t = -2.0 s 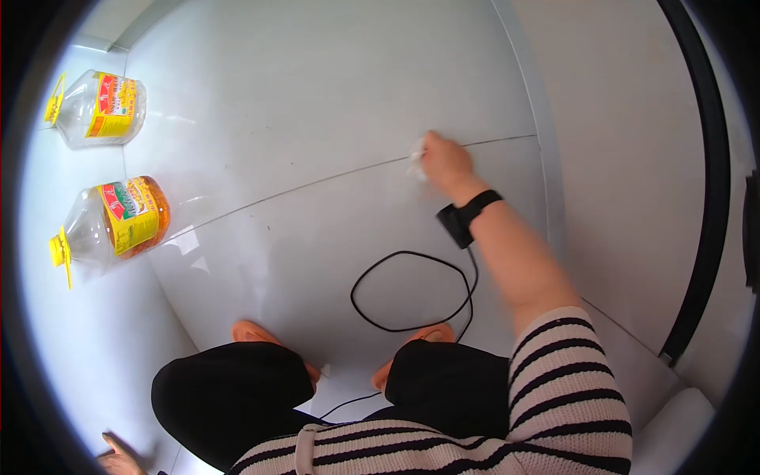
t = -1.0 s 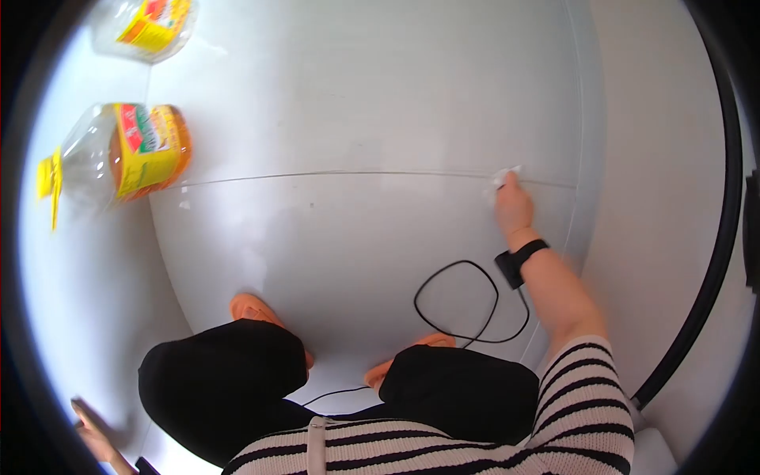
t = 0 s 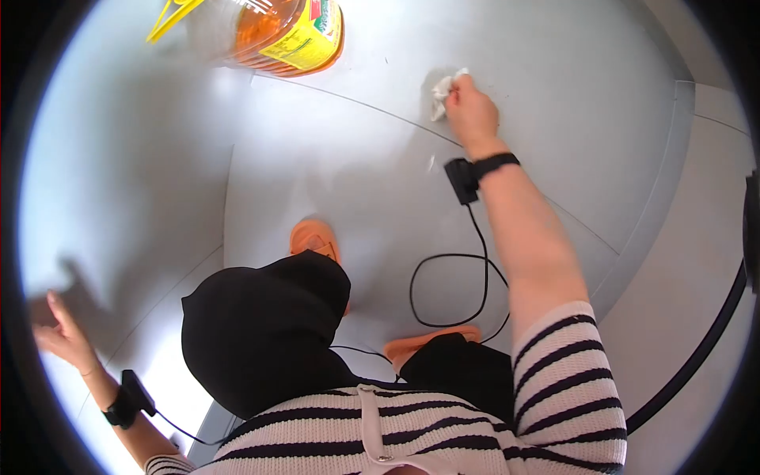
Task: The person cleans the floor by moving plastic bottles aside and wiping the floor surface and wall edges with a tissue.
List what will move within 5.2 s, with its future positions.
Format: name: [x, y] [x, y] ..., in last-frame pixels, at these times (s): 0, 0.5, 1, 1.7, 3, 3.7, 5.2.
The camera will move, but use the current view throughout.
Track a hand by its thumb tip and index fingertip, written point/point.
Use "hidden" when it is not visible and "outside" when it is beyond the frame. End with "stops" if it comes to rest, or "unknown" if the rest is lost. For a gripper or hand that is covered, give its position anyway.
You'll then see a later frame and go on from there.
white tissue: [445, 91] [348, 216] [337, 190] [453, 167] [372, 63] [368, 70] [358, 56]
partly full plastic oil bottle with yellow cap: [264, 30] [264, 30] [264, 30] [264, 30] [229, 68] [188, 202] [205, 225]
right hand: [455, 96]/[458, 93] [358, 234]/[350, 228] [353, 189]/[342, 181] [443, 188]/[442, 181] [376, 80]/[368, 73] [368, 86]/[363, 67] [350, 83]/[345, 64]

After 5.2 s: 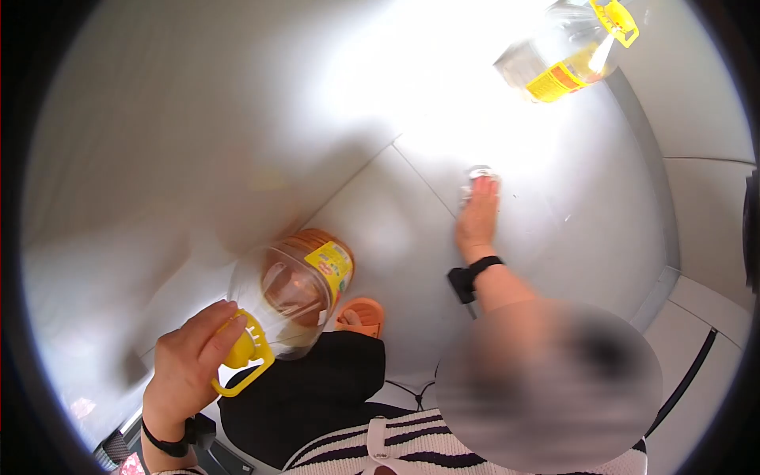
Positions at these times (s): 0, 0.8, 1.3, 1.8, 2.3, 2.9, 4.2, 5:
white tissue: [479, 177] [525, 153] [455, 100] [520, 229] [551, 117] [665, 228] [619, 349] [639, 368]
partly full plastic oil bottle with yellow cap: [289, 297] [301, 300] [308, 294] [345, 314] [366, 303] [579, 271] [618, 296] [618, 296]
left hand: [228, 349]/[240, 319] [235, 374]/[247, 327] [256, 374]/[260, 334] [290, 382]/[296, 350] [290, 380]/[295, 334] [663, 457]/[700, 343] unknown
right hand: [458, 197]/[463, 176] [525, 162]/[531, 146] [472, 111]/[471, 88] [543, 231]/[525, 223] [562, 136]/[555, 119] [665, 238]/[668, 223] [617, 359]/[621, 346] [632, 377]/[640, 367]

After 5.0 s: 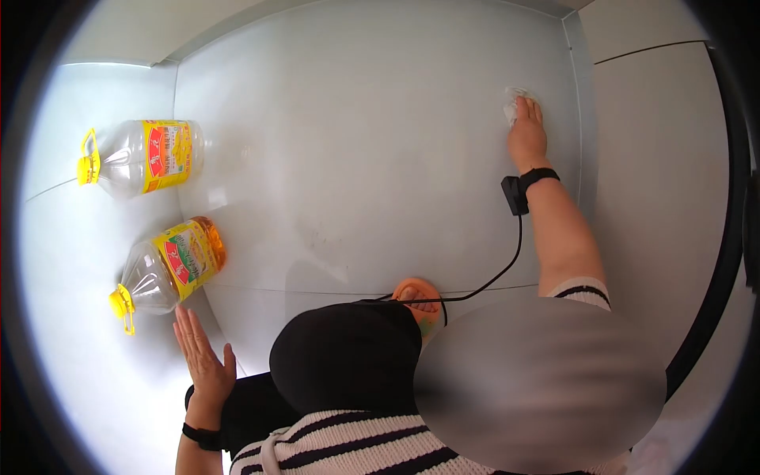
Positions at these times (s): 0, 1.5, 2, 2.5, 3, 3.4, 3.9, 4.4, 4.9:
white tissue: [515, 103] [385, 195] [543, 139] [416, 111] [559, 78] [555, 185] [559, 87] [560, 82] [560, 135]
left hand: [219, 348]/[188, 308] [247, 282]/[234, 233] unknown
right hand: [522, 120]/[518, 100] [397, 202]/[401, 179] [540, 151]/[548, 130] [431, 107]/[430, 88] [555, 87]/[558, 73] [554, 190]/[563, 171] [557, 91]/[562, 77] [561, 85]/[562, 72] [562, 137]/[565, 122]

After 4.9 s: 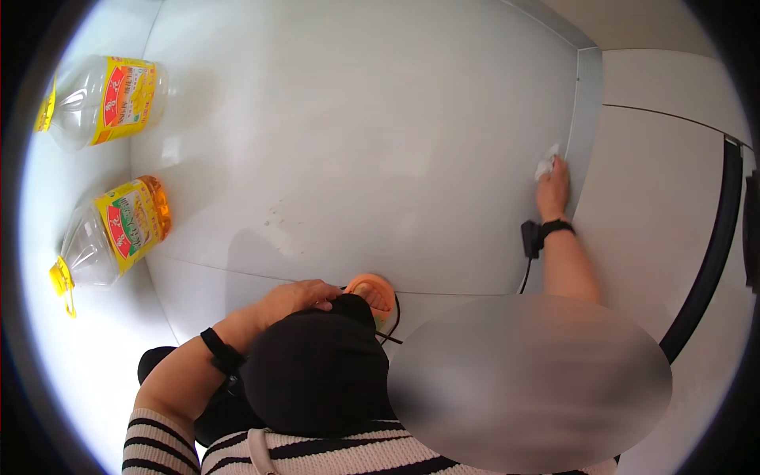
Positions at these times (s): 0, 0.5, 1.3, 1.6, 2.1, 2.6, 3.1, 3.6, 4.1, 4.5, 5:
white tissue: [547, 163] [554, 105] [319, 160] [481, 234] [522, 180] [487, 248] [319, 186] [443, 223] [261, 183] [395, 39] [226, 156]
left hand: [329, 304]/[338, 292] [346, 300]/[353, 284] [333, 320]/[340, 305] [325, 328]/[333, 308] [348, 307]/[348, 291] [332, 301]/[339, 299] [311, 308]/[321, 297] [320, 308]/[329, 300] [317, 301]/[329, 296] [290, 302]/[305, 299] [294, 301]/[305, 295]
right hand: [550, 165]/[556, 151] [548, 105]/[562, 91] [339, 169]/[329, 148] [479, 248]/[489, 221] [513, 184]/[535, 166] [479, 258]/[496, 234] [328, 214]/[321, 178] [439, 238]/[445, 206] [288, 187]/[271, 158] [389, 56]/[396, 27] [251, 151]/[229, 132]

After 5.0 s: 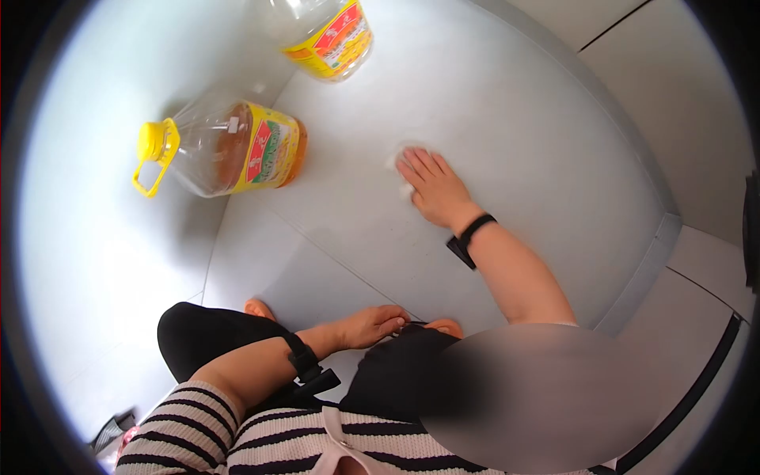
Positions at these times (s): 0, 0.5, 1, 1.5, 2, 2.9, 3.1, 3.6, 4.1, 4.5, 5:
white tissue: [401, 166] [546, 95] [383, 193] [457, 215] [518, 235] [535, 219] [530, 242] [492, 272] [397, 230] [415, 276] [342, 287]
left hand: [399, 319]/[404, 317] [313, 238]/[314, 243] [315, 241]/[314, 243] [310, 221]/[309, 238] [312, 220]/[312, 239] [315, 220]/[316, 240] stops
right hand: [426, 178]/[416, 149] [539, 102]/[552, 86] [402, 199]/[383, 180] [471, 206]/[463, 195] [519, 239]/[532, 234] [536, 231]/[539, 224] [529, 254]/[533, 245] [483, 282]/[490, 273] [404, 245]/[409, 239] [409, 283]/[416, 281] [357, 288]/[355, 281]

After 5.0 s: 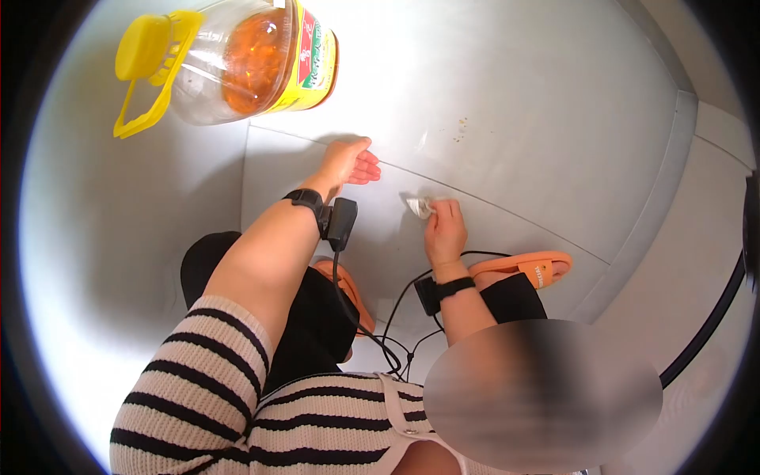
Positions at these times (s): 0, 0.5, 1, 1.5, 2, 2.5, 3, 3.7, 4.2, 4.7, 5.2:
white tissue: [419, 207] [433, 169] [587, 154] [498, 109] [445, 111] [451, 128] [439, 138] [517, 117] [427, 134] [444, 163] [472, 230]
left hand: [371, 133]/[375, 158] [370, 134]/[375, 159] [371, 133]/[375, 159] [369, 131]/[373, 159] [379, 134]/[381, 160] [421, 146]/[442, 133] [431, 147]/[439, 137] [359, 146]/[365, 130] [346, 141]/[356, 125] [330, 142]/[338, 127] [333, 130]/[343, 121]
right hand: [437, 204]/[434, 196] [454, 167]/[448, 160] [580, 159]/[584, 154] [512, 122]/[508, 108] [467, 120]/[456, 106] [470, 136]/[455, 117] [441, 143]/[438, 125] [514, 114]/[523, 108] [442, 143]/[430, 129] [441, 167]/[442, 155] [472, 225]/[477, 224]

